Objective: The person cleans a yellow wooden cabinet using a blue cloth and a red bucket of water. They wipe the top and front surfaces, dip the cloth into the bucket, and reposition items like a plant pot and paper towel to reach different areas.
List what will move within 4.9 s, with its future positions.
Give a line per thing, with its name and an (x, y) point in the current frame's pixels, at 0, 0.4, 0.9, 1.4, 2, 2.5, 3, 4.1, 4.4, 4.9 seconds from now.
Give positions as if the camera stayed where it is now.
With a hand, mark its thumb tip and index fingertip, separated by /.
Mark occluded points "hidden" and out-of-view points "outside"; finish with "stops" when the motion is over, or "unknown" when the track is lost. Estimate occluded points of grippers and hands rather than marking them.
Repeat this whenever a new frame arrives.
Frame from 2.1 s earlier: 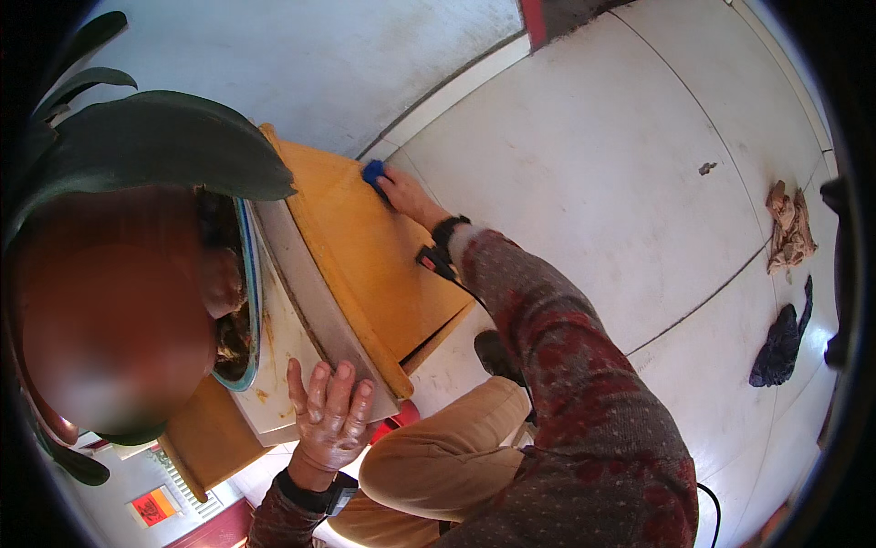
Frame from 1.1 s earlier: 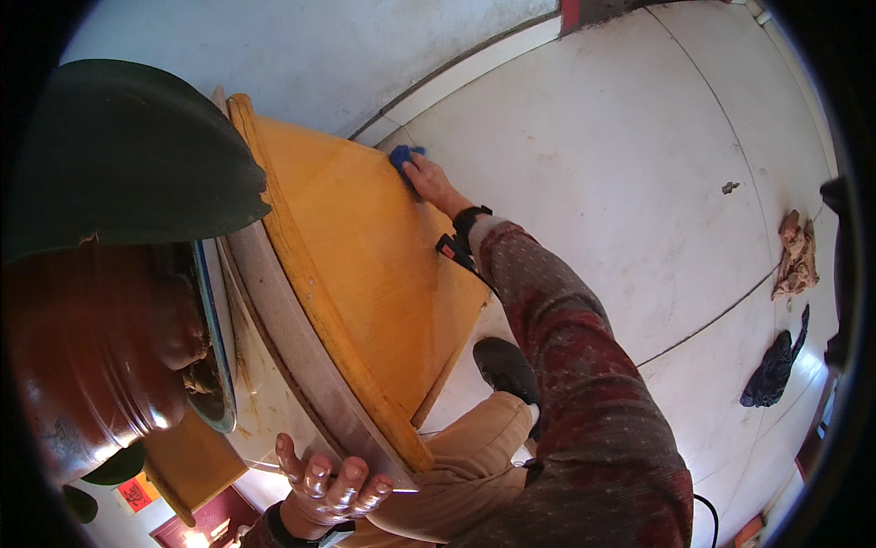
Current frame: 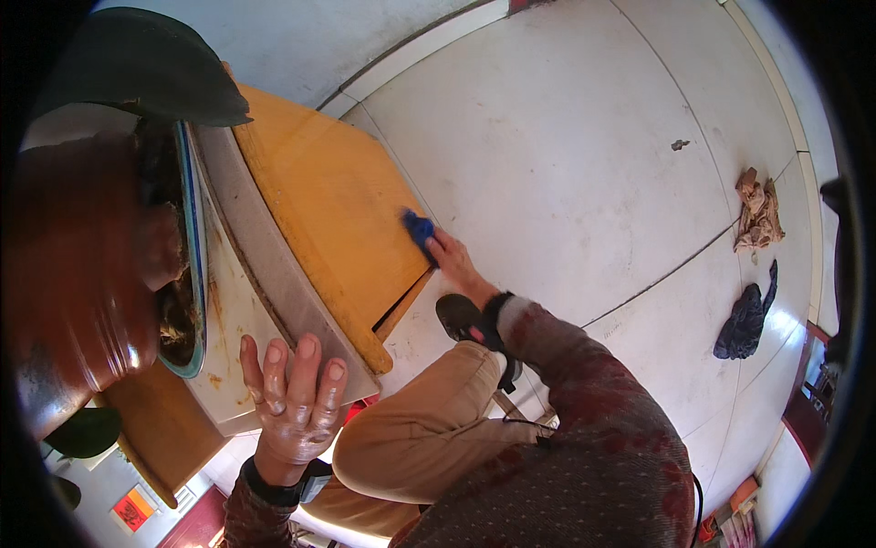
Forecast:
blue cloth: (420, 233) (389, 206) (375, 175) (367, 168) (454, 239) (496, 282) (576, 409) (430, 409) (449, 414) (506, 415)
left hand: (350, 383)/(335, 360) (355, 384)/(332, 359) (359, 385)/(335, 354) (356, 379)/(335, 345) (364, 367)/(346, 323) (489, 390)/(441, 320) (481, 403)/(423, 320) (323, 408)/(362, 378) (360, 432)/(396, 394) (432, 417)/(436, 352)
right hand: (425, 242)/(422, 233) (398, 217)/(389, 205) (375, 185)/(371, 172) (366, 176)/(359, 161) (482, 200)/(436, 198) (501, 252)/(496, 254) (624, 363)/(588, 350) (557, 356)/(555, 310) (494, 420)/(477, 352) (569, 424)/(538, 386)

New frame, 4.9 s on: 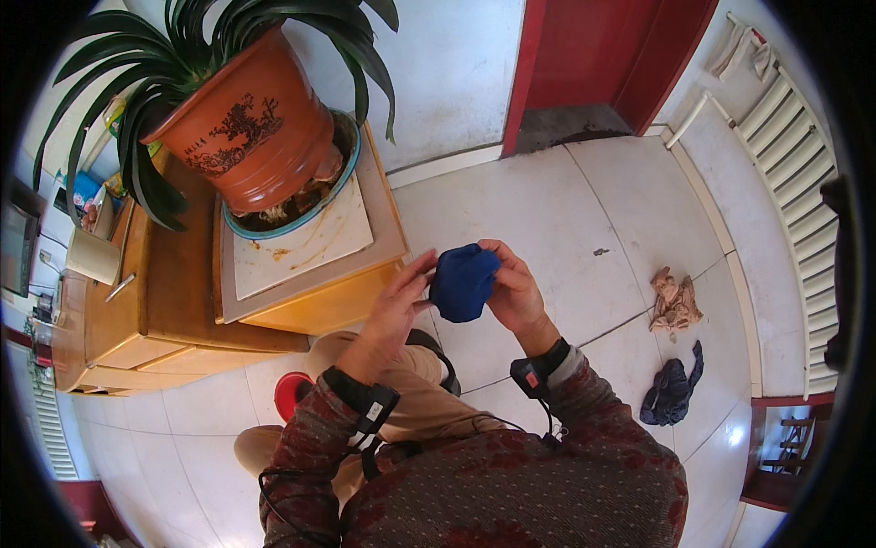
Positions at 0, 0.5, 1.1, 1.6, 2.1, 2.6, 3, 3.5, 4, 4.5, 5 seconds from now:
blue cloth: (463, 282) (448, 282) (397, 245) (368, 171) (369, 139) (403, 257) (388, 253) (406, 277) (408, 283) (394, 242) (370, 175)
left hand: (426, 277)/(431, 259) (447, 282)/(449, 272) (395, 270)/(393, 210) (395, 284)/(389, 220) (396, 283)/(390, 222) (399, 276)/(387, 208) (396, 278)/(388, 207) (400, 277)/(388, 207) (402, 277)/(385, 211) (400, 300)/(386, 224) (400, 300)/(386, 228)
right hand: (493, 272)/(478, 245) (460, 289)/(455, 254) (400, 256)/(398, 226) (374, 174)/(368, 148) (368, 138)/(363, 126) (409, 269)/(399, 250) (399, 266)/(394, 244) (410, 276)/(405, 268) (414, 284)/(412, 275) (397, 239)/(396, 235) (372, 183)/(372, 167)

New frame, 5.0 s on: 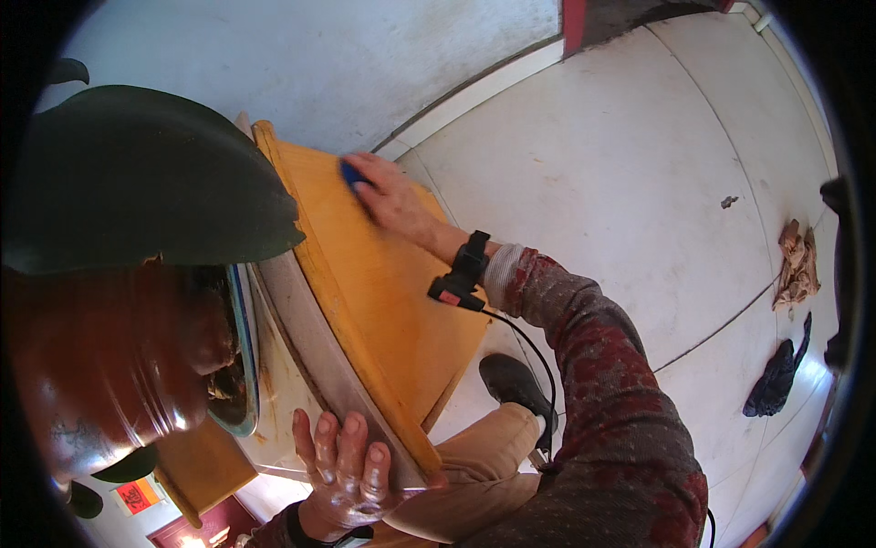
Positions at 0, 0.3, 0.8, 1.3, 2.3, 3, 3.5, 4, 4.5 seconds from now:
blue cloth: (352, 177) (385, 187) (396, 189) (415, 191) (429, 266) (513, 343) (542, 362) (419, 484) (450, 372)
left hand: (445, 487)/(376, 443) (443, 481)/(375, 435) (442, 480)/(377, 433) (445, 490)/(376, 449) (442, 467)/(379, 427) (444, 482)/(402, 446) outside (343, 493)/(321, 485) (350, 486)/(331, 477)
right hand: (360, 189)/(351, 160) (385, 189)/(372, 167) (394, 188)/(382, 167) (417, 192)/(411, 172) (442, 281)/(425, 248) (522, 336)/(505, 309) (563, 345)/(533, 338) (415, 501)/(381, 474) (440, 378)/(455, 349)

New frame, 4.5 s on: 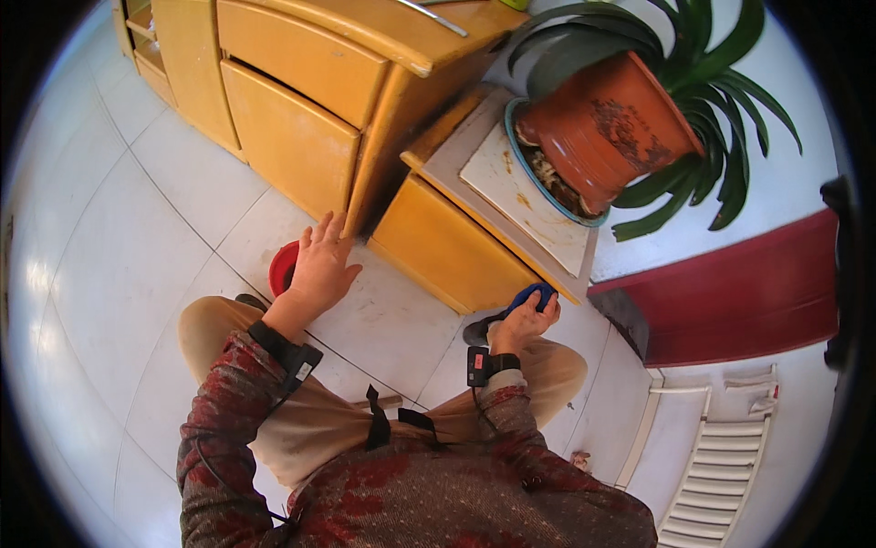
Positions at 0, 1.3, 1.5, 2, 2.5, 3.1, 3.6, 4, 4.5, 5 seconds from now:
blue cloth: (532, 297) (452, 204) (436, 186) (416, 167) (473, 218) (557, 332) (525, 294) (515, 281) (518, 278) (392, 204)
left hand: (354, 269)/(351, 244) (371, 264)/(366, 238) (373, 263)/(366, 240) (375, 260)/(369, 235) (383, 265)/(377, 244) (391, 267)/(386, 248) (379, 274)/(372, 252) (379, 279)/(376, 252) (380, 280)/(374, 255) (364, 268)/(355, 244)
right hand: (536, 293)/(552, 293) (410, 199)/(412, 191) (432, 214)/(430, 199) (416, 195)/(411, 179) (475, 246)/(472, 231) (570, 326)/(566, 312) (548, 290)/(549, 300) (492, 286)/(510, 286) (524, 272)/(512, 267) (415, 189)/(411, 189)

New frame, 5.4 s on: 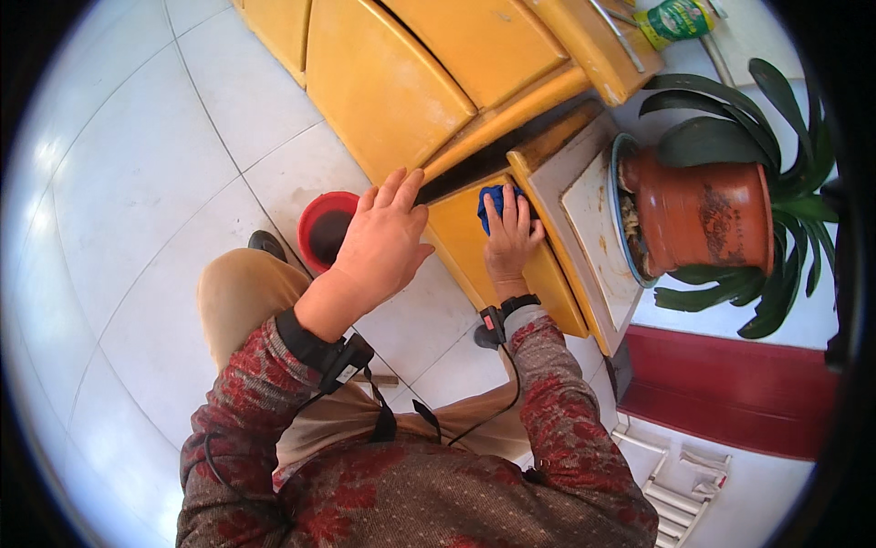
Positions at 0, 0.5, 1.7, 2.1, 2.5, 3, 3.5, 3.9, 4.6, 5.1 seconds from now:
blue cloth: (494, 204) (433, 212) hidden hidden (472, 320) (464, 297) (488, 297) (450, 252) (501, 211) (544, 122)
left hand: (421, 247)/(420, 211) (379, 241)/(376, 201) (374, 243)/(382, 200) (406, 242)/(418, 207) (404, 241)/(415, 208) (408, 239)/(419, 205) (420, 241)/(422, 208) (461, 254)/(443, 246) (440, 241)/(426, 224) (398, 212)/(393, 193)
right hand: (496, 216)/(491, 194) (438, 231)/(436, 208) (480, 325)/(479, 320) (510, 341)/(511, 341) (492, 314)/(488, 308) (478, 297)/(475, 288) (508, 293)/(498, 282) (469, 258)/(475, 228) (502, 234)/(507, 202) (536, 129)/(567, 125)

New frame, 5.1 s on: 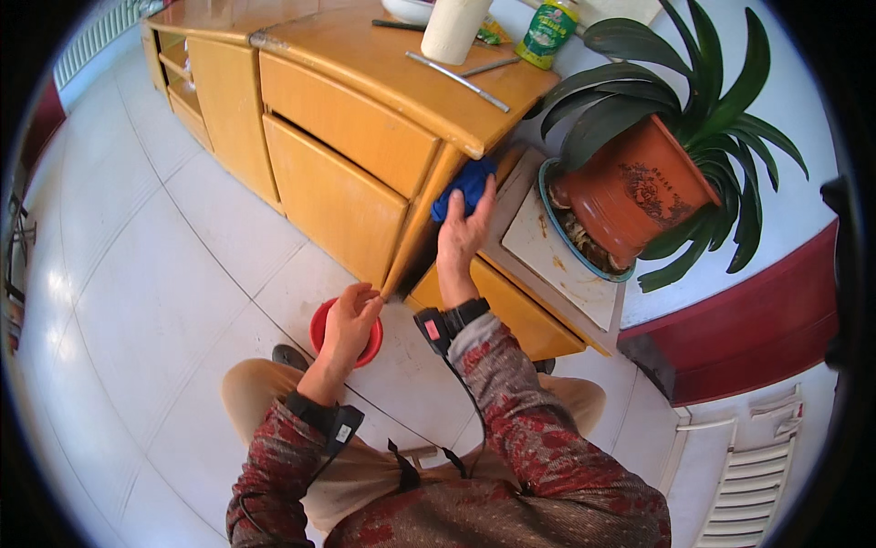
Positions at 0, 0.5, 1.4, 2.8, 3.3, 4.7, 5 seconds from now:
blue cloth: (464, 188) (461, 176) (499, 150) (437, 207) (426, 278) (380, 248) (363, 239)
left hand: (377, 299)/(371, 286) (373, 298)/(367, 285) (387, 314)/(384, 301) (382, 296)/(377, 282) (372, 288)/(368, 278) (405, 278)/(381, 241) (355, 238)/(345, 222)
right hand: (458, 197)/(484, 181) (471, 171)/(488, 153) (515, 122)/(521, 116) (442, 199)/(447, 192) (457, 263)/(429, 253) (411, 263)/(403, 234) (433, 251)/(424, 234)

